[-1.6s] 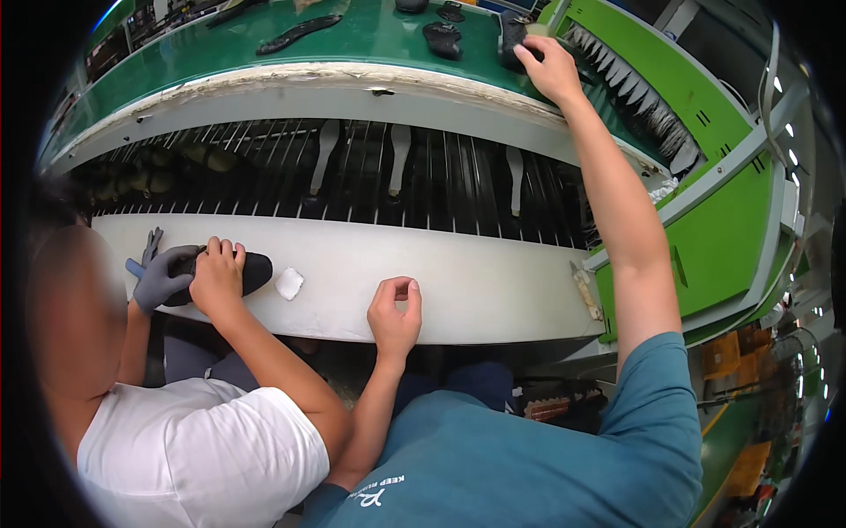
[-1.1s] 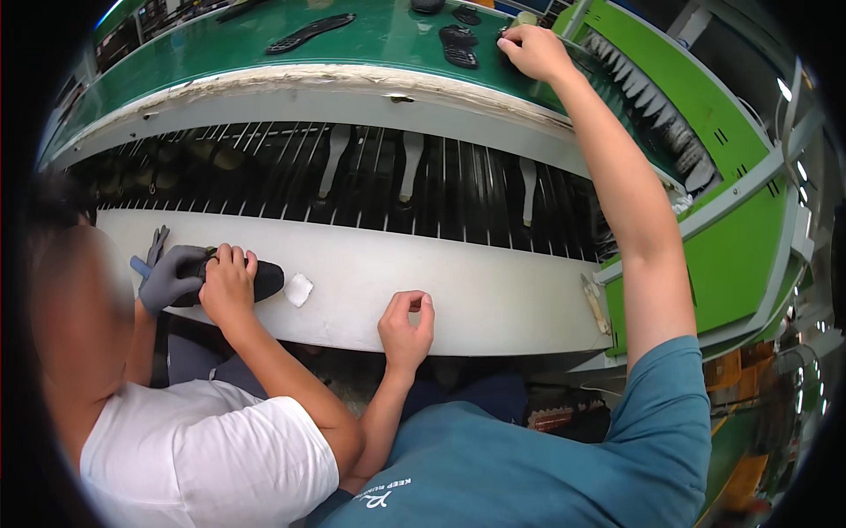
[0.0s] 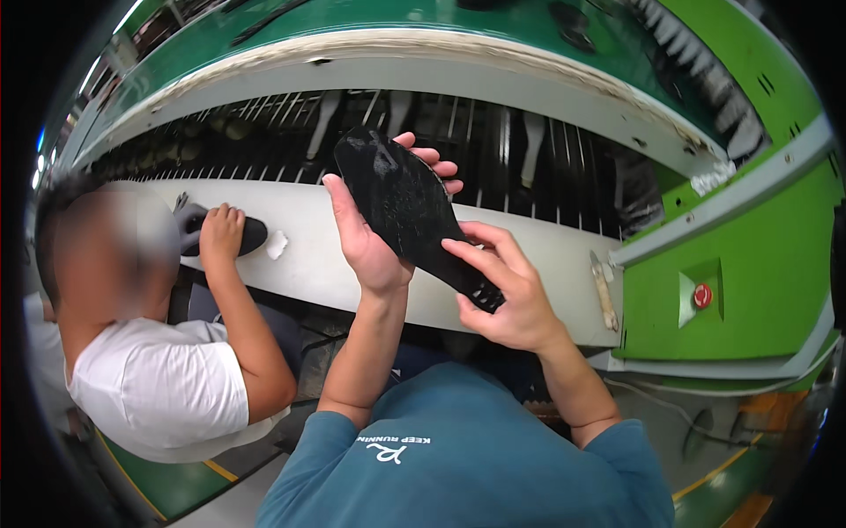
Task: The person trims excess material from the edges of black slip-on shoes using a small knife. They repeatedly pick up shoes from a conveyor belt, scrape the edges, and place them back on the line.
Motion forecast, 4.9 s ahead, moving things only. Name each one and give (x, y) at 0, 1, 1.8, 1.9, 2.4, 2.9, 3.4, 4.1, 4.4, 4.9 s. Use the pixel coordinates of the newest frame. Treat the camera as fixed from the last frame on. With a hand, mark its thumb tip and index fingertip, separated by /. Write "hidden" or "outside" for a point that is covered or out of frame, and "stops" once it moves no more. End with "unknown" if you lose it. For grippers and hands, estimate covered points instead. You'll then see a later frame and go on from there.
black rubber shoe sole: (412, 215) (499, 241) (538, 248) (541, 253) (517, 305) (535, 293) (531, 315) stops
black slip-on shoe upper on a green last: (398, 114) (370, 152) (439, 244) (455, 253) (483, 267) (490, 271) (486, 269) (507, 283) (502, 281) (498, 268)
small knife with wrapped handle: (603, 290) (603, 290) (603, 290) (603, 290) (603, 290) (603, 290) (603, 290) (555, 269) (538, 269) (533, 269)
left hand: (320, 180)/(405, 135) (387, 109)/(386, 94) (456, 245)/(381, 179) (469, 261)/(387, 183) (481, 265)/(481, 220) (469, 246)/(484, 209) (457, 233)/(475, 203) (514, 278)/(502, 218) (516, 286)/(500, 228) (502, 259)/(500, 227)
right hand: (465, 296)/(447, 242) (490, 280)/(498, 247) (532, 270)/(518, 254) (538, 273)/(520, 259) (523, 334)/(508, 298) (540, 311)/(541, 278) (588, 277)/(602, 260) (537, 289)/(564, 280) (522, 288)/(553, 279) (520, 284)/(556, 267)

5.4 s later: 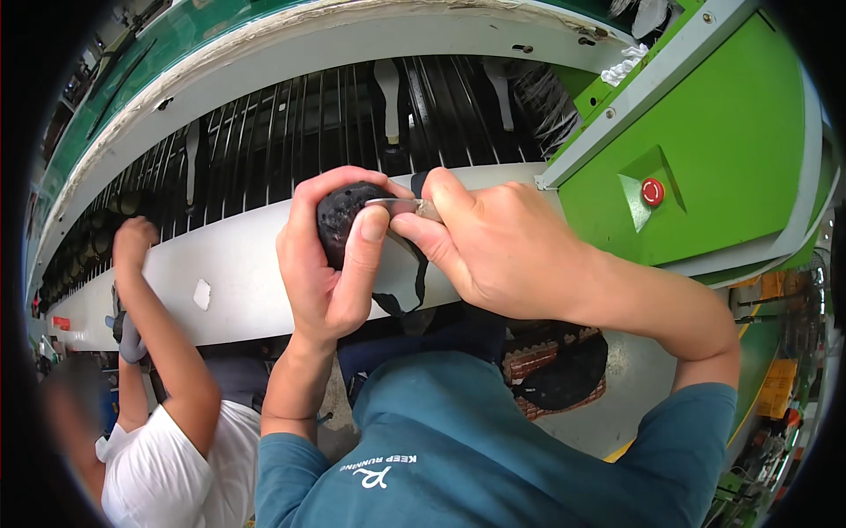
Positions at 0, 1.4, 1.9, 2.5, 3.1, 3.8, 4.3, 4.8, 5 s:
black slip-on shoe upper on a green last: (377, 244) (405, 242) (412, 232) (414, 232) (396, 267) (403, 239) (401, 245) (374, 275) (391, 277)
small knife with wrapped handle: (426, 209) (433, 186) (436, 177) (407, 189) (430, 334) (417, 195) (404, 209) (417, 238) (525, 205)
left hand: (378, 208)/(368, 173) (401, 205)/(409, 157) (412, 201)/(428, 159) (415, 207)/(419, 160) (388, 235)/(391, 185) (409, 227)/(408, 174) (407, 233)/(405, 183) (367, 244)/(371, 196) (384, 252)/(389, 202)
right hand: (403, 236)/(444, 215) (432, 200)/(481, 195) (462, 201)/(511, 171) (453, 206)/(504, 161) (431, 236)/(459, 212) (455, 223)/(501, 180) (455, 232)/(497, 179) (454, 179)/(469, 163) (506, 197)/(510, 187)

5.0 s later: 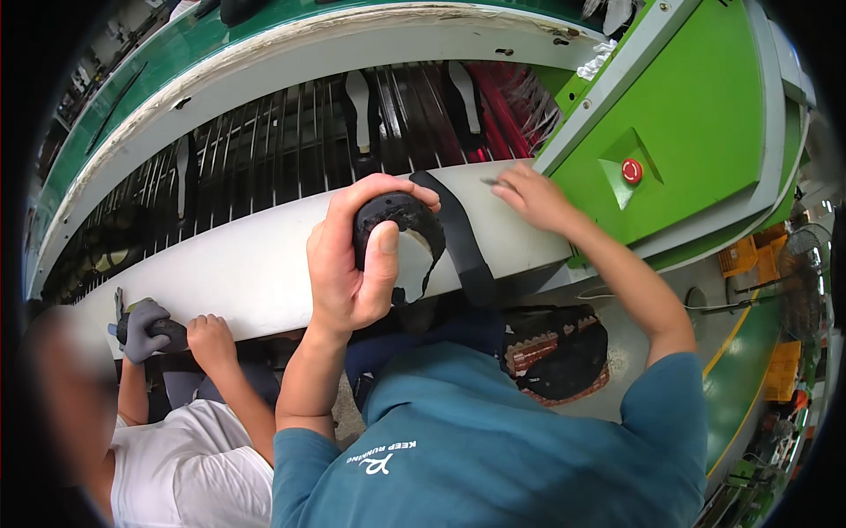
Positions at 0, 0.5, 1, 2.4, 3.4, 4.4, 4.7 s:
black rubber shoe sole: (459, 238) (459, 238) (472, 184) (406, 264) (417, 277) (425, 290) (426, 274)
black slip-on shoe upper on a green last: (402, 246) (408, 236) (394, 229) (378, 221) (393, 234) (397, 259) (396, 241)
small knife with wrapped handle: (516, 187) (531, 201) stops
left hand: (395, 222)/(399, 180) (392, 222)/(392, 177) (377, 210)/(379, 170) (306, 233)/(379, 174) (385, 251)/(394, 194) (414, 261)/(406, 223) (406, 242)/(402, 187)
right hand: (498, 191)/(501, 182) (439, 219)/(457, 170) (469, 165)/(469, 156) (410, 254)/(424, 265) (424, 273)/(438, 278) (428, 293)/(439, 289) (424, 272)/(434, 269)

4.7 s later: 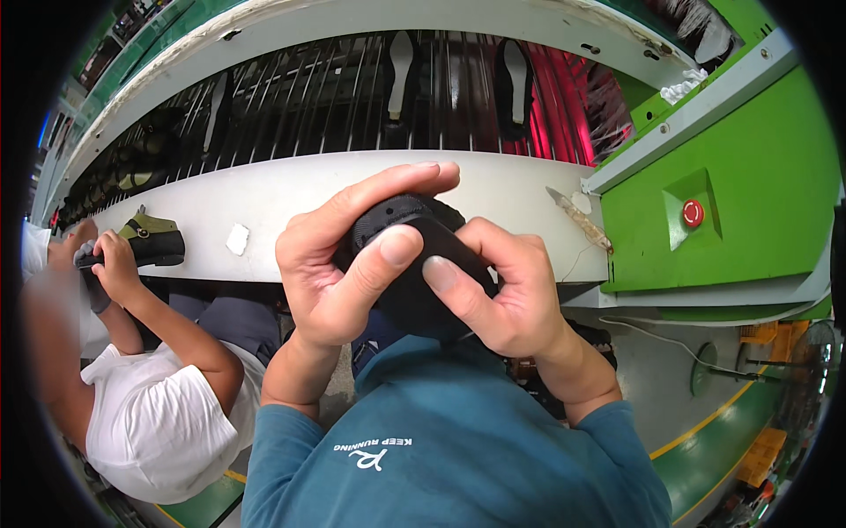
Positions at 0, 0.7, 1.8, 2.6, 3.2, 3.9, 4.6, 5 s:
black rubber shoe sole: (426, 280) (438, 191) (374, 293) (378, 331) (452, 354) (461, 315) (414, 254) (361, 228)
black slip-on shoe upper on a green last: (400, 231) (399, 185) (360, 256) (375, 295) (440, 319) (439, 284) (387, 226) (354, 213)
left hand: (409, 237)/(426, 166) (352, 102)/(425, 83) (318, 275)/(356, 218) (363, 329)/(360, 273) (467, 369)/(469, 288) (451, 353)/(465, 246) (414, 244)/(405, 185) (262, 210)/(290, 187)
right hand: (429, 273)/(444, 270) (406, 137)/(427, 148) (380, 287)/(413, 273) (388, 324)/(454, 297) (457, 393)/(405, 267) (452, 358)/(411, 226) (433, 261)/(453, 210) (458, 280)/(454, 227)

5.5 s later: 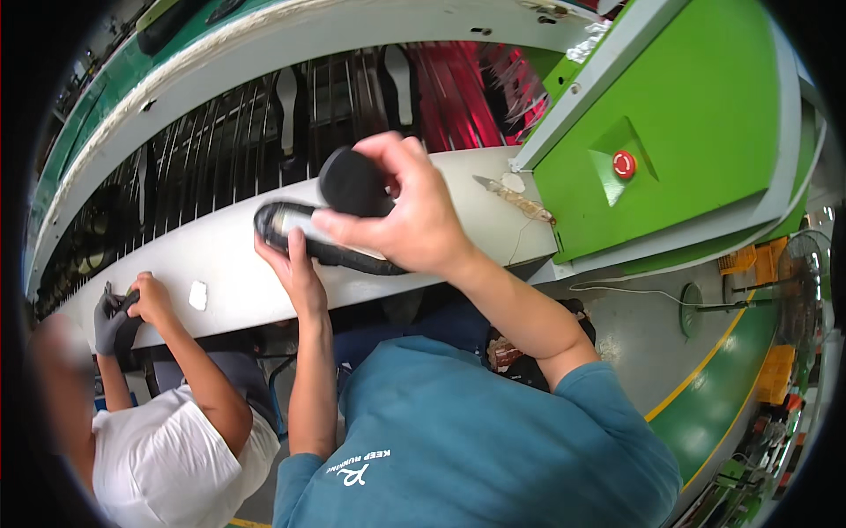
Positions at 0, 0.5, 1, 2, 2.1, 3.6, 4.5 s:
black rubber shoe sole: (360, 198) (363, 253) (336, 255) (351, 338) (351, 338) (357, 331) (353, 337)
black slip-on shoe upper on a green last: (324, 240) (298, 237) (279, 228) (325, 279) (325, 280) (324, 292) (320, 299)
left hand: (289, 234)/(267, 220) (337, 225)/(237, 168) (315, 236)/(231, 169) (273, 261)/(322, 205) (265, 260)/(325, 207) (330, 275)/(316, 223) (326, 282)/(326, 247)
right hand: (328, 220)/(358, 159) (361, 270)/(387, 236) (322, 278)/(359, 234) (347, 298)/(361, 272) (347, 297)/(361, 273) (453, 200)/(459, 177) (429, 212)/(431, 192)

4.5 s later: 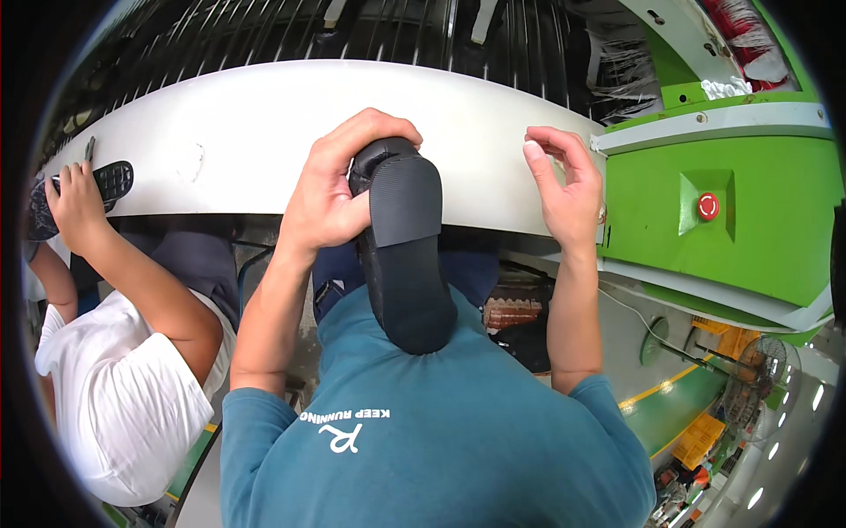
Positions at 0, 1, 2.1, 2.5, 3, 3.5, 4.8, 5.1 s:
black rubber shoe sole: (410, 253) (433, 278) (454, 293) (453, 293) (437, 278) (439, 269) (447, 302) (451, 303)
black slip-on shoe upper on a green last: (383, 198) (413, 213) (434, 230) (435, 231) (416, 210) (416, 225) (441, 240) (451, 237)
small knife with wrapped handle: hidden (575, 166) (512, 185) (506, 185) (571, 159) (574, 180) stops
left hand: (399, 180)/(415, 141) (432, 200)/(461, 144) (453, 207)/(475, 160) (452, 212)/(474, 168) (427, 206)/(457, 145) (336, 196)/(461, 136) (473, 268)/(489, 172) (486, 268)/(500, 163)
right hand: (524, 149)/(533, 132) (577, 177)/(586, 165) (532, 193)/(519, 158) (527, 189)/(515, 161) (567, 149)/(574, 140) (459, 229)/(469, 204) (478, 268)/(502, 237) (494, 258)/(515, 232)

